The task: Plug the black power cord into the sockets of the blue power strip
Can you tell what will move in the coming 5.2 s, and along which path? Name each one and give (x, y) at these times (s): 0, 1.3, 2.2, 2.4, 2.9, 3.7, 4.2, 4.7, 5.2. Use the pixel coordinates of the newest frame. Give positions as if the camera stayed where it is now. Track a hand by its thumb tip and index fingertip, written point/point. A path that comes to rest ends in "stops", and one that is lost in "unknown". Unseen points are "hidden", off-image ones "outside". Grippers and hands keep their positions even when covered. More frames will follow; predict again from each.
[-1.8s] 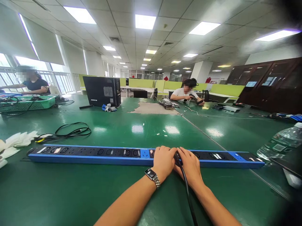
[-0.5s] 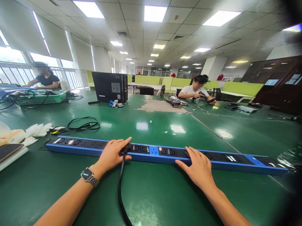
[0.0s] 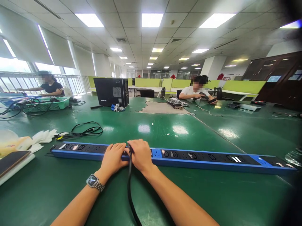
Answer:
black power cord with plug: (129, 148) (159, 155) (125, 151) (128, 149) (128, 151) (126, 149) (123, 146) (122, 146) (129, 152)
left hand: (127, 157)/(128, 146) (158, 156)/(162, 150) (131, 150)/(130, 145) (130, 149)/(132, 145) (130, 150)/(133, 145) (129, 149)/(129, 144) (128, 146)/(124, 142) (126, 147)/(123, 143) (132, 152)/(133, 147)
right hand: (126, 146)/(127, 142) (162, 157)/(166, 145) (158, 159)/(165, 147) (158, 159)/(164, 147) (158, 159)/(160, 149) (157, 159)/(157, 150) stops

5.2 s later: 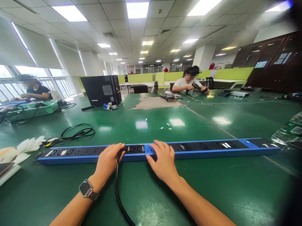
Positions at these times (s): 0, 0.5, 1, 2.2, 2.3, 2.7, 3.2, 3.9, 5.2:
black power cord with plug: (120, 151) (127, 139) (179, 144) (149, 132) (144, 139) (150, 149) (150, 149) (180, 145) (115, 144)
left hand: (123, 151)/(125, 146) (121, 158)/(119, 145) (122, 159)/(119, 145) (151, 134)/(153, 126) (145, 140)/(146, 132) (147, 150)/(153, 142) (145, 159)/(143, 144) (147, 160)/(144, 144) (117, 146)/(118, 138)
right hand: (150, 155)/(150, 147) (125, 140)/(125, 134) (177, 146)/(175, 141) (176, 155)/(183, 143) (176, 154)/(183, 143) (175, 155)/(183, 143) (150, 153)/(151, 142) (175, 146)/(175, 142) (173, 156)/(180, 142)

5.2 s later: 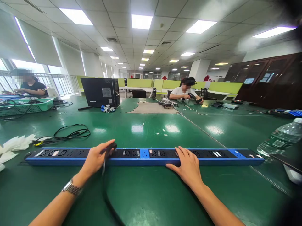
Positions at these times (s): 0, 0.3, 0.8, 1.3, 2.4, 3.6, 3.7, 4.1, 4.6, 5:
black power cord with plug: (111, 147) (115, 152) (118, 153) (144, 138) (145, 149) (122, 149) (137, 140) (174, 150) (173, 154) (174, 142)
left hand: (114, 149)/(115, 141) (116, 153)/(121, 146) (117, 162)/(115, 143) (116, 162)/(115, 148) (145, 148)/(148, 142) (116, 161)/(115, 145) (119, 163)/(115, 145) (119, 163)/(116, 145) (166, 162)/(165, 147) (172, 143)/(174, 136)
right hand: (168, 163)/(176, 149) (167, 163)/(176, 149) (138, 161)/(142, 149) (139, 140)/(138, 134) (146, 160)/(151, 146) (118, 148)/(117, 142) (133, 142)/(134, 136) (171, 153)/(171, 149) (170, 163)/(176, 148) (171, 162)/(175, 149)

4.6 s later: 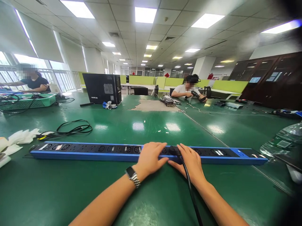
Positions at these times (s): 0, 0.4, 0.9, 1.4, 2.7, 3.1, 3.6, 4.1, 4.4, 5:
black power cord with plug: (175, 151) (176, 139) (115, 147) (119, 149) (119, 149) (137, 135) (119, 147) (119, 148) (156, 139) (176, 148)
left hand: (167, 159)/(167, 144) (174, 140)/(176, 133) (117, 149)/(120, 142) (122, 159)/(118, 139) (136, 158)/(136, 143) (137, 138)/(138, 130) (121, 149)/(122, 142) (115, 155)/(115, 136) (120, 158)/(115, 136) (122, 154)/(117, 140)
right hand: (171, 159)/(177, 145) (172, 158)/(177, 146) (169, 159)/(177, 146) (153, 157)/(157, 144) (145, 158)/(153, 141) (147, 161)/(154, 145) (145, 157)/(153, 144) (116, 151)/(116, 142) (152, 139)/(154, 133) (173, 149)/(171, 144)

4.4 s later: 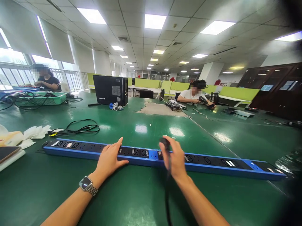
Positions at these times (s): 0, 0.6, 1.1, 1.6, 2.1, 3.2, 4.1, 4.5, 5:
black power cord with plug: (165, 143) (185, 154) (185, 159) (160, 141) (155, 153) (195, 153) (185, 155) (184, 156) (187, 160)
left hand: (127, 159)/(123, 137) (129, 156)/(125, 141) (182, 165)/(184, 151) (160, 141)/(166, 134) (153, 155)/(159, 149) (150, 164)/(148, 148) (149, 164)/(148, 148) (150, 162)/(149, 148) (184, 162)/(187, 154)
right hand: (162, 144)/(163, 137) (182, 155)/(180, 150) (182, 164)/(186, 149) (178, 166)/(184, 153) (177, 165)/(184, 153) (192, 152)/(194, 147) (184, 157)/(182, 150) (182, 159)/(180, 151) (180, 165)/(186, 153)

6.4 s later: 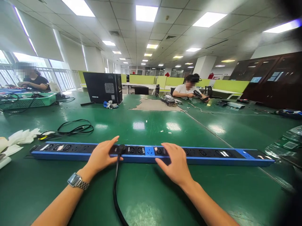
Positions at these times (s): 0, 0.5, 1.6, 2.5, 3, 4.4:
black power cord with plug: (121, 149) (129, 141) (150, 150) (186, 152) (181, 152) (114, 146)
left hand: (121, 156)/(119, 137) (121, 157)/(119, 138) (147, 155)/(152, 145) (181, 153)/(182, 147) (169, 158)/(169, 143) (118, 148)/(118, 140)
right hand: (158, 157)/(161, 145) (124, 139)/(123, 137) (168, 159)/(173, 145) (191, 155)/(187, 149) (179, 156)/(179, 146) (156, 156)/(151, 151)

